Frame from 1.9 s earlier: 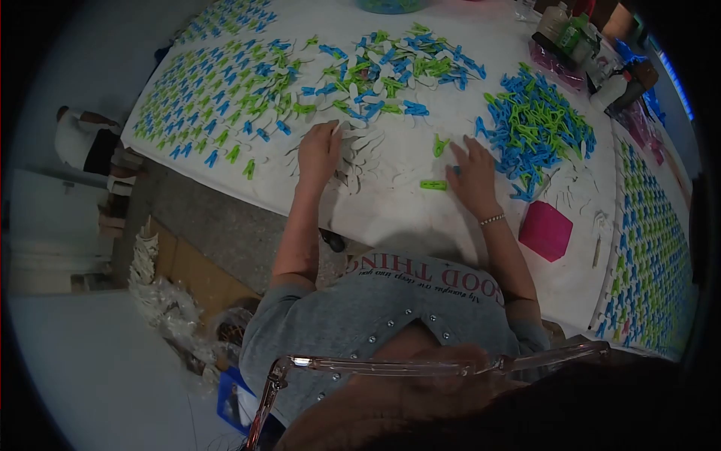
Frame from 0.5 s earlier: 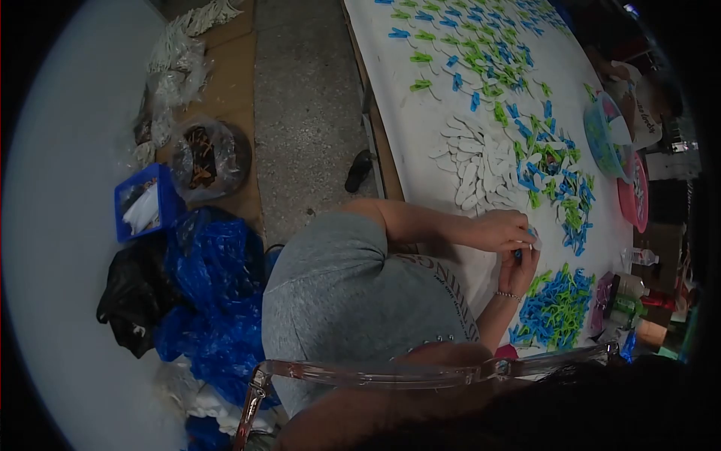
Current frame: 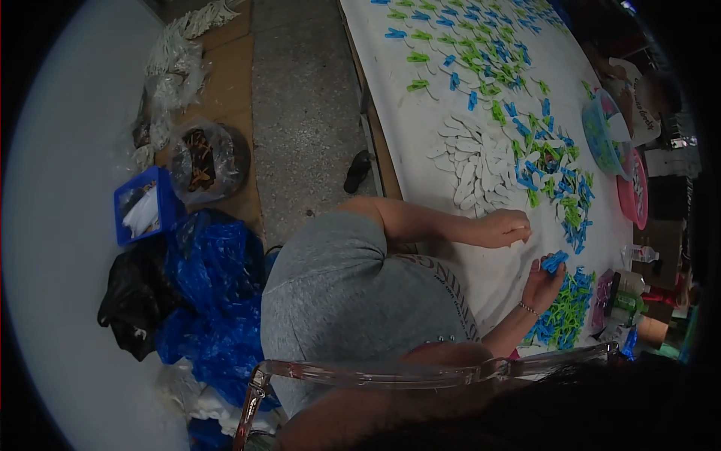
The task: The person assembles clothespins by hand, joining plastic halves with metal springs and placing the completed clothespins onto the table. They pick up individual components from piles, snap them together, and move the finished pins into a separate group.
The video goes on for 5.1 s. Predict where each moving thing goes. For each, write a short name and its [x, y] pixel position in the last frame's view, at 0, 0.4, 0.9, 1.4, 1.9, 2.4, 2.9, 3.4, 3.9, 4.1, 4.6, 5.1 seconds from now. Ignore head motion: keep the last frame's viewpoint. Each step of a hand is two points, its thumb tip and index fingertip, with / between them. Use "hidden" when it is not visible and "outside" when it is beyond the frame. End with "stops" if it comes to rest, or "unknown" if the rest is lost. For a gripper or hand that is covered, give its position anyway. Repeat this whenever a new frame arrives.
blue clothespins: [553, 262] [525, 263] [535, 245] hidden hidden hidden hidden hidden hidden hidden hidden hidden
blue clothespins: hidden hidden [539, 186] [539, 186] [532, 179] [535, 243] [528, 254] [541, 270] [542, 274] [556, 288] hidden hidden
left hand: [528, 238]/[524, 240] [530, 229]/[522, 228] [527, 223]/[526, 224] [522, 197]/[526, 199] [522, 210]/[526, 199] [529, 231]/[529, 226] [537, 185]/[538, 185] [527, 253]/[522, 246] [515, 285]/[522, 271] [519, 276]/[514, 267] [508, 226]/[502, 218] [525, 204]/[518, 203]
right hand: [563, 267]/[560, 259] [538, 259]/[531, 244] [540, 249]/[547, 238] [547, 235]/[557, 231] [519, 188]/[533, 180] [525, 238]/[532, 239] [532, 249]/[528, 244] [548, 271]/[540, 254] [548, 264]/[535, 257] [563, 281]/[551, 274] [497, 261]/[499, 266] [564, 290]/[567, 294]

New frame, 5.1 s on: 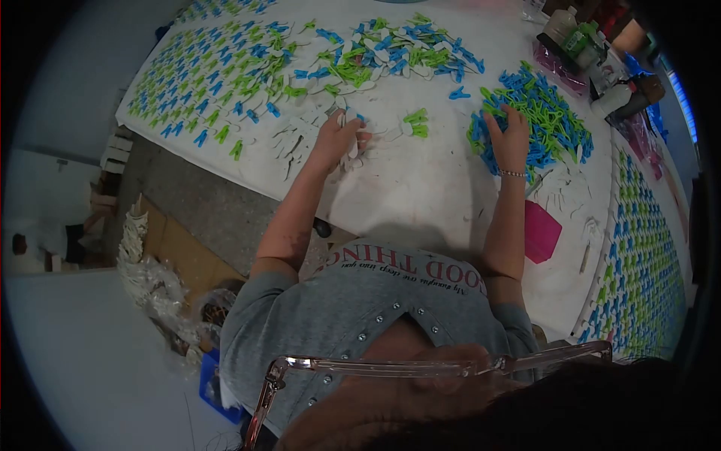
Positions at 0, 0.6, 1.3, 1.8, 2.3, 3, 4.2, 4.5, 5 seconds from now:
bunch of green clothespins: hidden hidden hidden hidden [332, 84] [401, 146] [380, 151] [362, 129] [491, 93]
left hand: [358, 118]/[357, 122] [402, 135]/[408, 121] [368, 122]/[362, 113] [300, 91]/[285, 83] [340, 99]/[334, 86] [404, 140]/[399, 129] [365, 121]/[366, 127] [342, 103]/[347, 110] [291, 77]/[293, 79]
right hand: [485, 113]/[495, 111] [422, 127]/[418, 117] [509, 86]/[512, 96] [406, 124]/[410, 110] [362, 109]/[353, 109] [406, 127]/[398, 133] [370, 148]/[375, 140] [353, 137]/[358, 139] [486, 104]/[498, 98]

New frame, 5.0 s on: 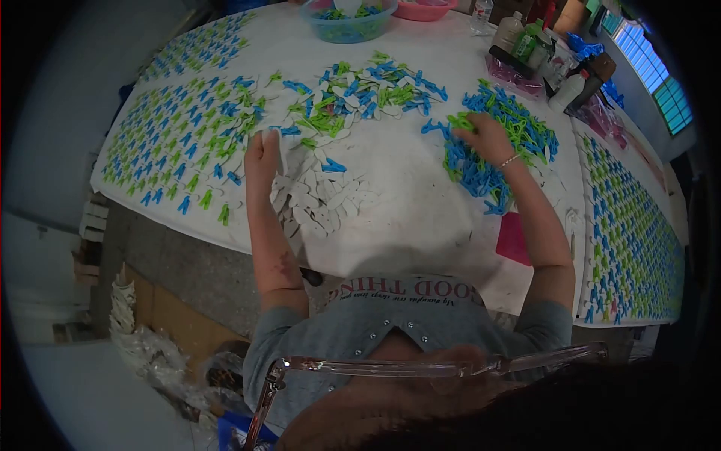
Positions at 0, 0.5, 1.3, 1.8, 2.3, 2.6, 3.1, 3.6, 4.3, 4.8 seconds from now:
bunch of green clothespins: hidden [392, 92] [423, 148] [420, 178] [423, 182] [410, 185] [418, 204] [408, 197] [411, 185] hidden
left hand: [272, 136]/[273, 137] [407, 176]/[404, 166] [400, 148]/[389, 142] [406, 166]/[405, 172] [361, 142]/[363, 149] [382, 151]/[386, 154] [409, 182]/[407, 187] [356, 167]/[358, 175] [289, 153]/[295, 156] [310, 174]/[301, 168]
right hand: [457, 134]/[466, 124] [384, 99]/[402, 83] [419, 141]/[425, 142] [420, 171]/[419, 161] [426, 171]/[425, 167] [421, 174]/[416, 170] [427, 167]/[423, 169] [401, 203]/[398, 198] [404, 200]/[403, 191] [396, 156]/[405, 137]

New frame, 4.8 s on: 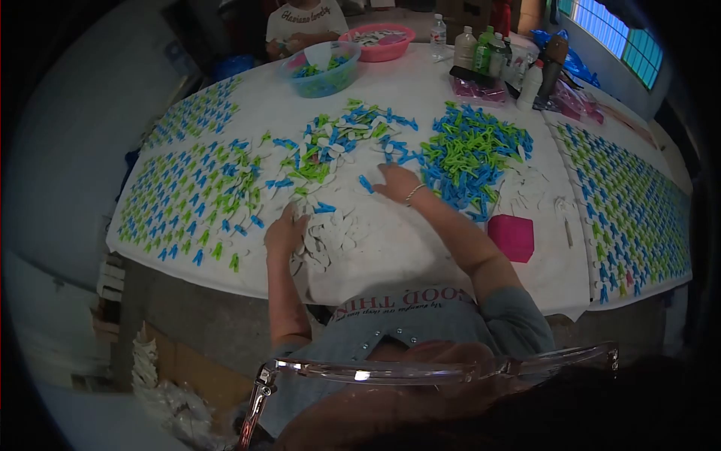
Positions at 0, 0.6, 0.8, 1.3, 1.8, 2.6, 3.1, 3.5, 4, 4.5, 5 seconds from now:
blue clothespin: [366, 184] [390, 182] [392, 188] hidden hidden hidden hidden hidden hidden hidden hidden
blue clothespin: hidden hidden hidden [393, 145] [391, 137] [369, 182] hidden hidden hidden hidden hidden
bunch of clothespins with white pieces: hidden hidden hidden hidden hidden hidden hidden hidden hidden [349, 114] [365, 129]
left hand: [303, 216]/[295, 212] [379, 189]/[381, 192] [381, 183]/[382, 186] [353, 178]/[357, 182] [357, 177]/[359, 187] [351, 172]/[361, 171] [344, 172]/[350, 173] [350, 172]/[351, 169] [356, 173]/[362, 176] stops
right hand: [375, 188]/[381, 171] [382, 188]/[389, 183] [390, 180]/[397, 184] [402, 181]/[399, 163] [385, 142]/[398, 130] [376, 178]/[373, 177] [440, 133]/[440, 130] [380, 163]/[381, 157] [439, 144]/[438, 136] [357, 137]/[347, 111] [366, 138]/[364, 125]

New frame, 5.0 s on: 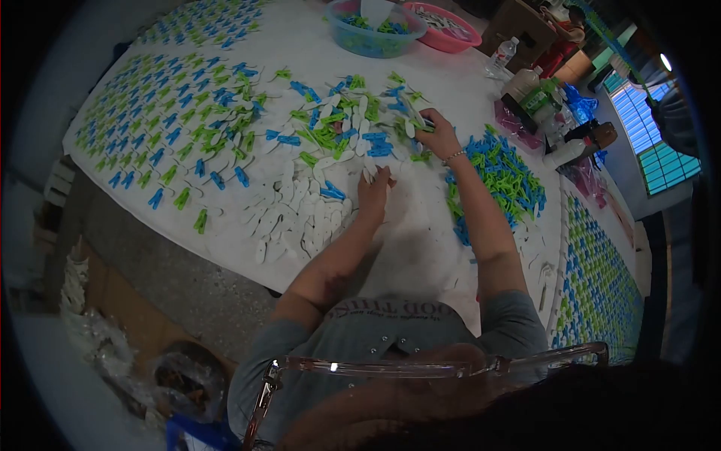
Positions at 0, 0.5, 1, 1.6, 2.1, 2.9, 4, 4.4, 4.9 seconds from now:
bunch of clothespins with white pieces: [417, 123] [407, 190] [409, 198] [418, 197] [436, 191] [427, 194] hidden hidden hidden
green clothespins: hidden hidden hidden hidden hidden hidden [418, 195] [415, 189] [431, 169]
bunch of white flat pieces: [370, 173] [382, 177] [391, 179] [389, 179] [399, 185] hidden [386, 168] [392, 172] [363, 160]
left hand: [387, 170]/[386, 172] [384, 163]/[388, 158] [397, 170]/[398, 171] [396, 168]/[393, 166] [401, 173]/[406, 175] [427, 213]/[428, 197] [371, 158]/[378, 168] [384, 164]/[386, 168] [347, 154]/[359, 156]
right hand: [414, 134]/[416, 118] [422, 190]/[418, 175] [420, 186]/[417, 180] [445, 182]/[435, 181] [439, 181]/[439, 180] [437, 175]/[429, 177] [473, 179]/[480, 176] [420, 193]/[422, 186] [425, 181]/[429, 170]

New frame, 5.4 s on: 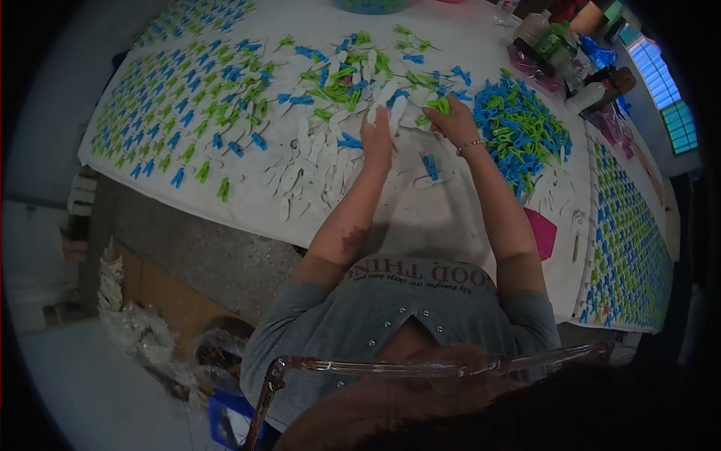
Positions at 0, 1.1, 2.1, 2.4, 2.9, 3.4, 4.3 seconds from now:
green clothespins: [437, 108] [455, 136] hidden hidden hidden hidden hidden
bunch of white flat pieces: [385, 106] [424, 125] [409, 184] stops
green and blue clothespin pair: hidden hidden [437, 99] [431, 117] [443, 141] [415, 169] hidden
left hand: [377, 107]/[384, 106] [416, 122]/[418, 126] [431, 146]/[431, 136] [412, 119]/[407, 114] [392, 107]/[405, 115] [362, 110]/[374, 120] [400, 119]/[397, 119]
right hand: [424, 110]/[437, 113] [437, 134]/[440, 139] [436, 108]/[440, 95] [435, 129]/[437, 118] [444, 152]/[450, 149] [424, 182]/[426, 174] [393, 106]/[402, 82]

